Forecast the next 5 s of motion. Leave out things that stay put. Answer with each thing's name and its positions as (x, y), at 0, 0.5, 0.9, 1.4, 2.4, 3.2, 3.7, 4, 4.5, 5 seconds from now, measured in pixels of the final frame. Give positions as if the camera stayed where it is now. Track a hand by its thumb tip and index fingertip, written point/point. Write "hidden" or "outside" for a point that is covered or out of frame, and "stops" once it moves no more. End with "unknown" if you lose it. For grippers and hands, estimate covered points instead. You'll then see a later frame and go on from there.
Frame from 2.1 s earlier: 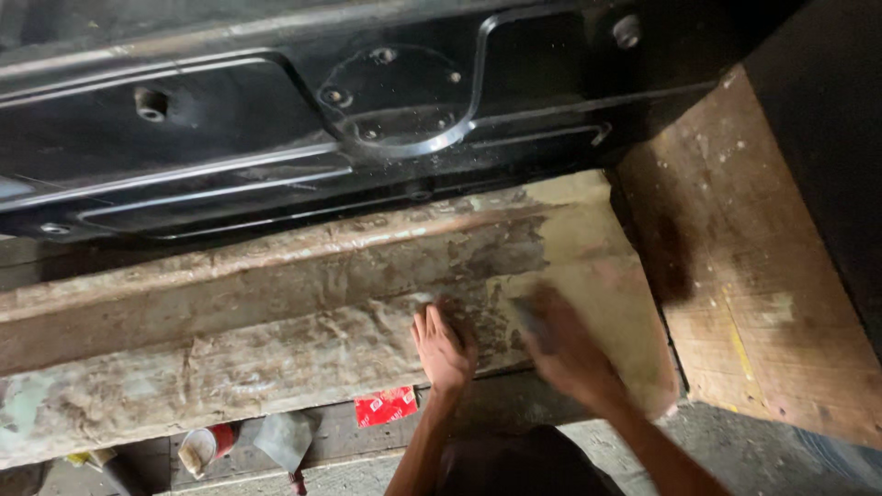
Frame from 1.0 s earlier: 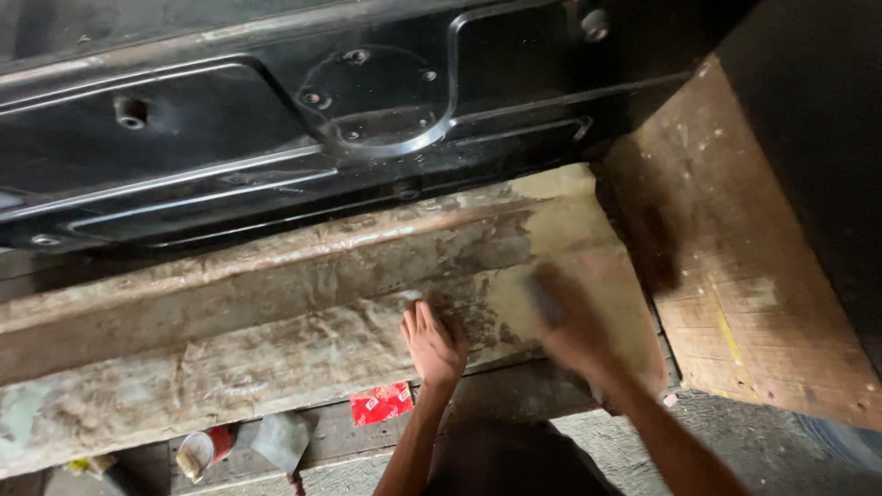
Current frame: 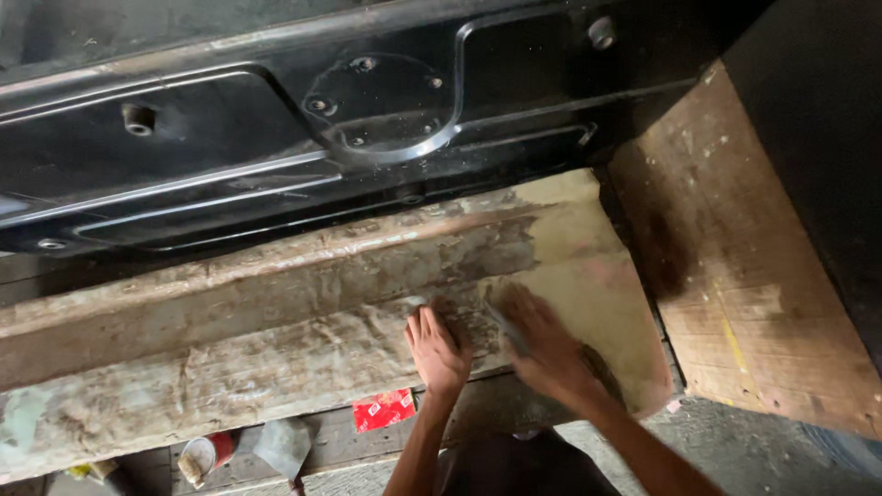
dark gray sandpaper sheet: (506, 321) (589, 325) (677, 339) (609, 314) (570, 326) (614, 342) (618, 318) (619, 327) (597, 283) (530, 290)
left hand: (455, 323)/(436, 303) (475, 342)/(457, 308) (566, 322)/(569, 283) (483, 309)/(460, 275) (520, 303)/(500, 270) (520, 302)/(502, 269) (517, 301)/(499, 271) (518, 303)/(500, 269) (517, 305)/(500, 269) (508, 310)/(500, 271)
right hand: (519, 329)/(521, 292) (572, 341)/(585, 315) (665, 339)/(667, 325) (596, 322)/(616, 290) (575, 329)/(593, 291) (592, 341)/(600, 303) (596, 327)/(615, 294) (592, 329)/(605, 293) (593, 294)/(613, 267) (549, 283)/(551, 249)

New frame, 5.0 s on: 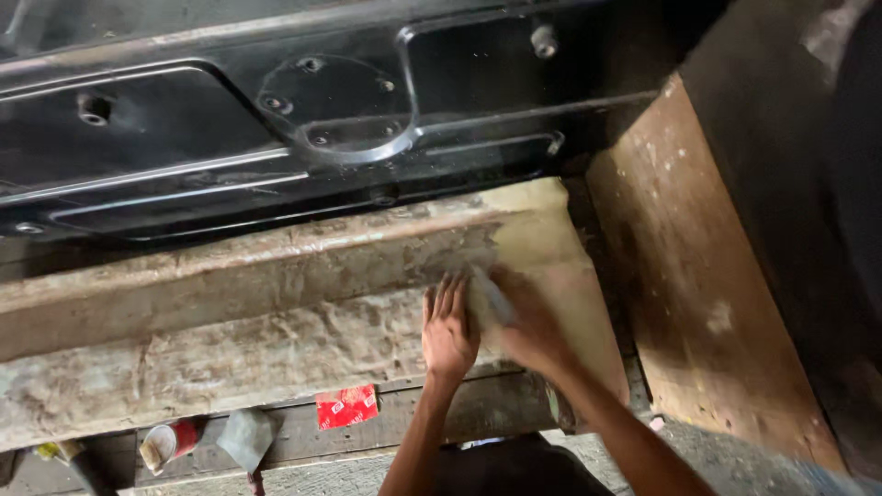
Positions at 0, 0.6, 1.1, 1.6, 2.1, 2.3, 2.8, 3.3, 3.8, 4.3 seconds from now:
dark gray sandpaper sheet: (493, 296) (508, 244) (465, 264) (533, 242) (480, 257) (567, 242) (580, 239) (538, 221) (588, 225) (479, 251)
left hand: (468, 315)/(461, 276) (458, 289)/(452, 256) (456, 289)/(453, 262) (447, 285)/(437, 256) (442, 283)/(437, 259) (434, 280)/(433, 260) (439, 278)/(430, 250) (441, 276)/(440, 249) (443, 276)/(436, 248) (425, 271)/(416, 250)
right hand: (512, 290)/(516, 257) (518, 255)/(523, 224) (492, 268)/(483, 251) (523, 260)/(516, 264) (516, 263)/(516, 265) (542, 260)/(539, 261) (564, 251)/(567, 252) (538, 239)/(544, 225) (573, 245)/(579, 241) (510, 268)/(489, 238)

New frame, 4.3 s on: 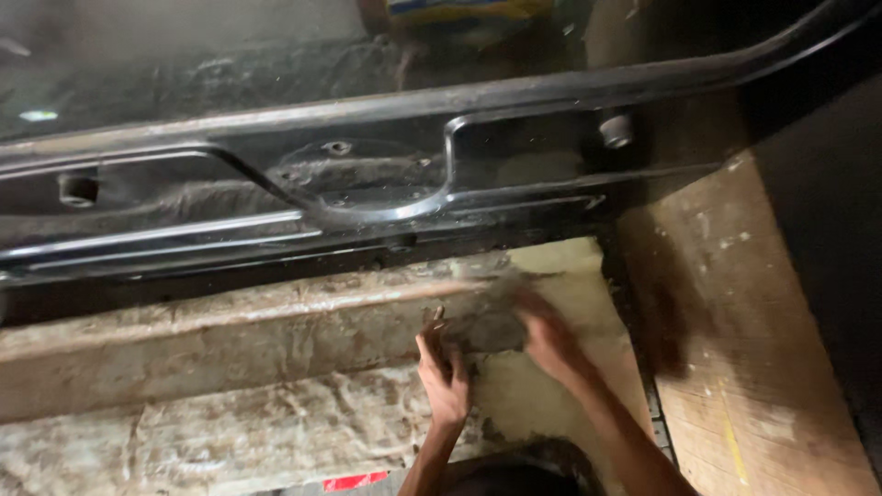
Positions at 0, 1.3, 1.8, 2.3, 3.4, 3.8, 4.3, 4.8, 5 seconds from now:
dark gray sandpaper sheet: (502, 306) (555, 245) (485, 270) (589, 247) (599, 257) (600, 250) (596, 236) (599, 234) (598, 251)
left hand: (448, 342)/(439, 318) (465, 316)/(448, 273) stops
right hand: (535, 326)/(513, 293) (536, 256)/(528, 238) (519, 295)/(494, 263) (558, 282)/(561, 282) (598, 267)/(602, 271) (599, 256)/(603, 268) stops

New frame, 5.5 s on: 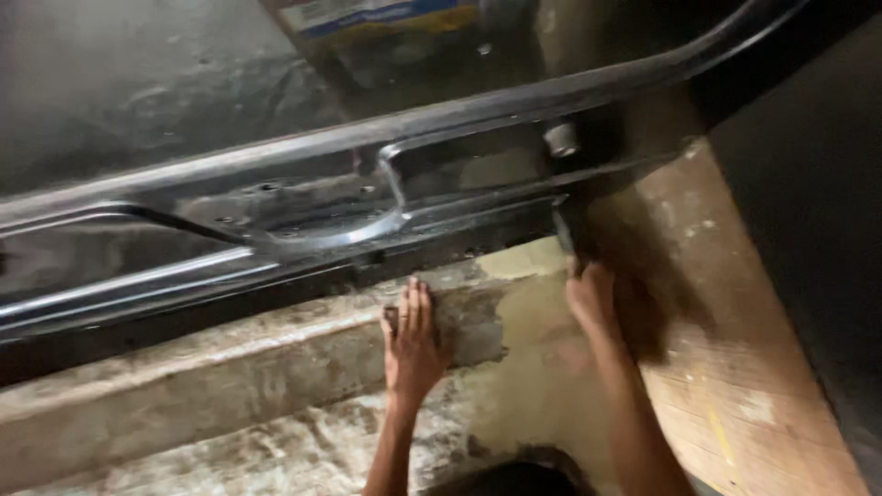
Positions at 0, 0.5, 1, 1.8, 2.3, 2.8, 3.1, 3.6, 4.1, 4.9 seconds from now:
dark gray sandpaper sheet: (565, 234) (566, 221) (564, 249) (552, 357) (572, 329) (574, 273) (575, 275) (580, 276) (580, 273) (601, 308)
left hand: (451, 328)/(421, 286) (450, 324)/(422, 285) (451, 323)/(422, 284) (514, 337)/(504, 341) (530, 314)/(532, 297) (452, 312)/(436, 269) (460, 306)/(443, 266) (459, 307)/(444, 267) (461, 308)/(446, 266) (465, 329)/(450, 278)
right hand: (571, 248)/(580, 257) (565, 250)/(579, 270) (564, 256)/(572, 266) (581, 369)/(574, 353) (598, 326)/(597, 312) (562, 285)/(565, 272) (567, 279)/(571, 279) (562, 274)/(568, 266) (567, 273)/(574, 274) (594, 335)/(595, 310)

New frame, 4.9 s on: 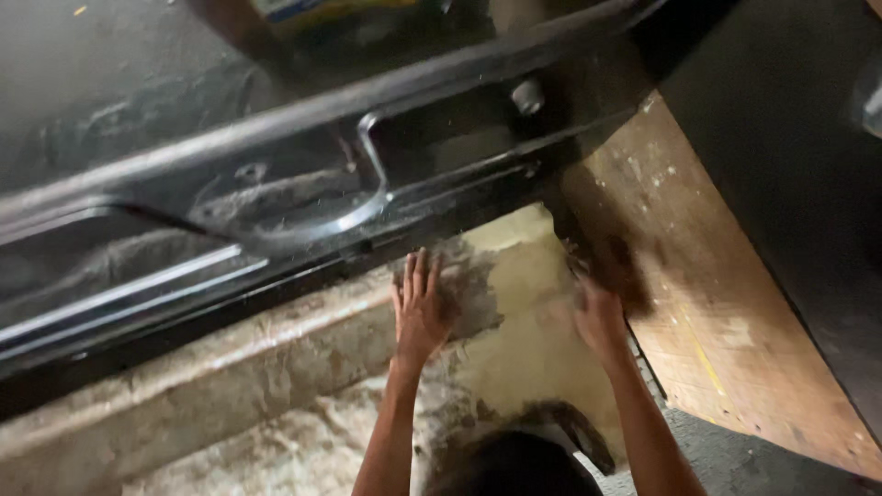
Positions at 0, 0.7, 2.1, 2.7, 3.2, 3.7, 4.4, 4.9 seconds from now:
dark gray sandpaper sheet: (582, 271) hidden (522, 371) (496, 360) (487, 386) (451, 346) stops
long fiberglass bumper with filler patch: (287, 395) (288, 396) (193, 439) (196, 448) (187, 473) (177, 491) stops
left hand: (456, 306)/(436, 258) (493, 402)/(498, 351) (438, 449)/(414, 397) (471, 375)/(440, 345) (460, 412)/(427, 377) (445, 435)/(414, 404) (440, 428)/(416, 402) (438, 431)/(418, 402)
right hand: (579, 297)/(577, 274) (609, 353)/(613, 316) (522, 382)/(524, 361) (489, 376)/(486, 336) (480, 408)/(476, 369) (453, 370)/(444, 342) (462, 370)/(447, 342) (463, 366)/(437, 349)

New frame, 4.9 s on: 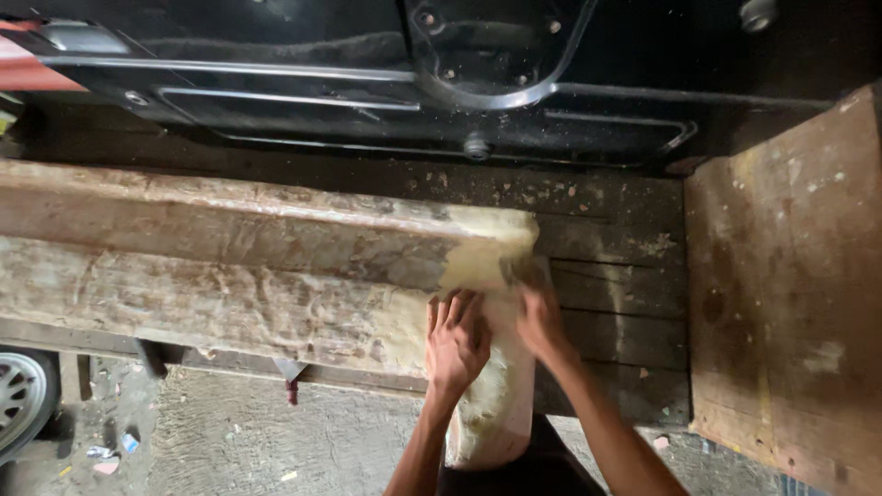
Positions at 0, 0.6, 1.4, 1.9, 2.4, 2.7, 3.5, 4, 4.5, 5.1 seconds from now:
dark gray sandpaper sheet: (521, 271) (526, 284) (531, 269) (531, 291) (529, 265) (532, 269) (526, 246) (520, 260) (527, 249) (532, 250)
long fiberglass bumper with filler patch: (266, 265) (264, 266) (258, 268) (263, 266) (264, 263) (260, 274) (245, 282) (243, 290) (264, 269) (267, 266)
left hand: (485, 325)/(480, 293) (482, 324)/(478, 294) (482, 319)/(479, 292) (486, 323)/(480, 292) (483, 322)/(478, 293) (484, 319)/(476, 289) (487, 308)/(474, 286) (490, 309)/(473, 284) (488, 314)/(473, 288) (500, 314)/(485, 281)
right hand: (522, 298)/(509, 269) (523, 300)/(518, 285) (533, 290)/(532, 294) (525, 306)/(523, 270) (504, 277)/(533, 267) (524, 254)/(524, 275) (521, 243)/(523, 269) (509, 256)/(512, 265) (523, 252)/(522, 270) (529, 253)/(525, 274)

